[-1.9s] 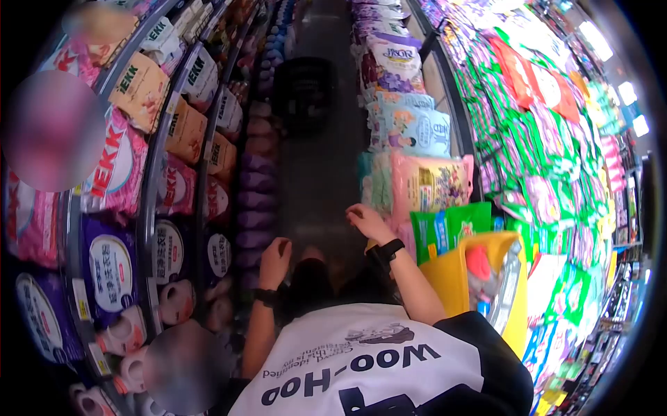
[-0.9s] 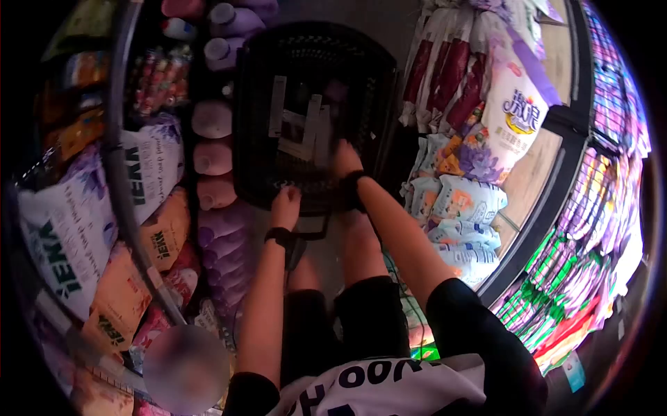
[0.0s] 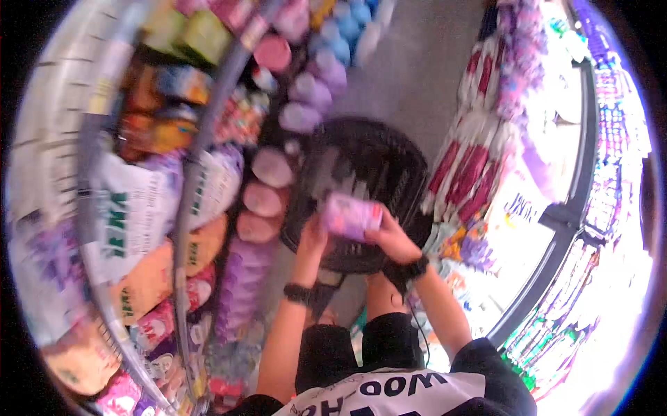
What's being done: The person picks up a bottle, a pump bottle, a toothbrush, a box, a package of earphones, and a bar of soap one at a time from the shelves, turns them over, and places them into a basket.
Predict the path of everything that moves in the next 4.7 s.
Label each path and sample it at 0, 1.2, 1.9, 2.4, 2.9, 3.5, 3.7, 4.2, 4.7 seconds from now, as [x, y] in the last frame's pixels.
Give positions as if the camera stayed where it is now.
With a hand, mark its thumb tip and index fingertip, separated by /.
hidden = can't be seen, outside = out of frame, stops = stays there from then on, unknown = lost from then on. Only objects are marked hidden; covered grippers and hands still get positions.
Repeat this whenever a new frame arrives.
purple soap box: [352, 216] outside hidden hidden hidden hidden hidden hidden hidden
left hand: [323, 228]/[318, 214] outside unknown
right hand: [364, 231]/[366, 203] outside unknown

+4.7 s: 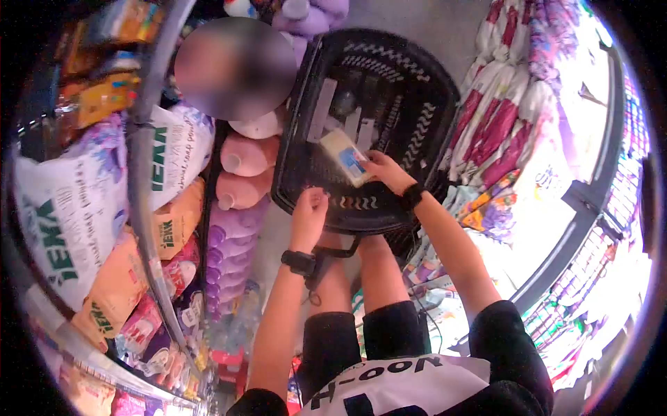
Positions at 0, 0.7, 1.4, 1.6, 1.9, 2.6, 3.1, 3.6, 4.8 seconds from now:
cream soap bar with blue label: [347, 157] outside outside outside outside outside hidden hidden outside
right hand: [360, 159]/[361, 153] [511, 387]/[455, 399] outside outside outside outside unknown

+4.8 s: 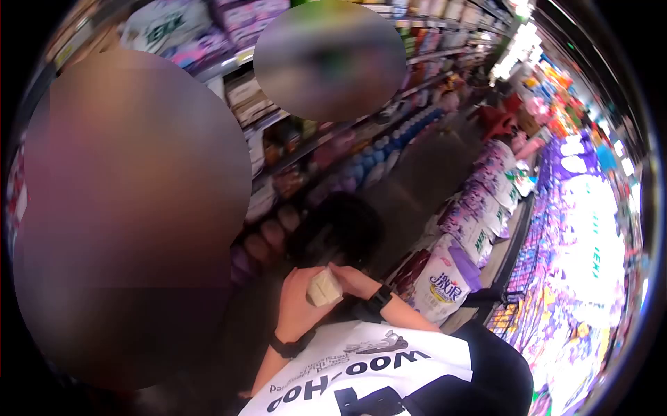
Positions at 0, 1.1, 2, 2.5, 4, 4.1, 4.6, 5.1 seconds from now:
cream soap bar with blue label: [324, 288] [272, 319] [387, 227] [421, 198] [416, 186] [424, 177] [456, 142] [455, 138]
left hand: [337, 297]/[325, 270] [274, 331]/[249, 315] [407, 225]/[396, 200] [442, 195]/[427, 174] [408, 186]/[390, 178] [421, 173]/[403, 166] [463, 135]/[449, 128] [457, 136]/[446, 126]
right hand: [332, 261]/[319, 274] [269, 296]/[263, 306] [389, 216]/[373, 223] [416, 193]/[402, 198] [426, 172]/[416, 175] [431, 165]/[421, 169] [457, 135]/[445, 139] [458, 130]/[453, 132]

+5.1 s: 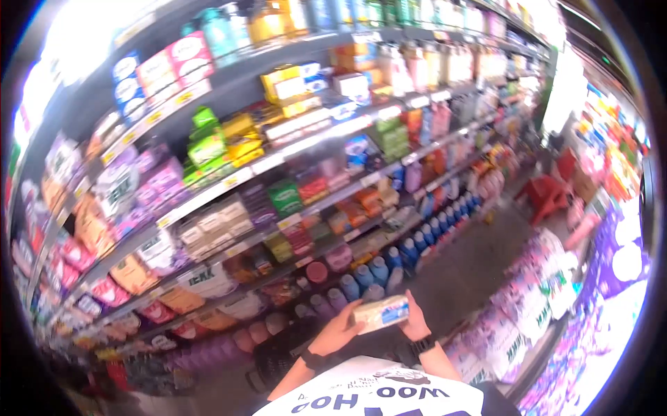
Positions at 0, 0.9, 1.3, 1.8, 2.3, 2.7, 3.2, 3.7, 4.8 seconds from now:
cream soap bar with blue label: [380, 314] [395, 321] [443, 292] [478, 278] [491, 246] [496, 209] [500, 187] [505, 167] [475, 210]
left hand: [363, 322]/[360, 302] [380, 321]/[376, 311] [430, 290]/[419, 284] [471, 270]/[460, 269] [485, 236]/[479, 239] [488, 198]/[485, 201] [491, 180]/[487, 187] [504, 165]/[497, 167] [472, 215]/[462, 225]
right hand: [407, 291]/[397, 295] [424, 307]/[405, 312] [465, 276]/[453, 283] [495, 271]/[484, 274] [508, 242]/[495, 247] [514, 207]/[501, 215] [515, 182]/[505, 190] [514, 158]/[507, 168] [481, 186]/[476, 202]

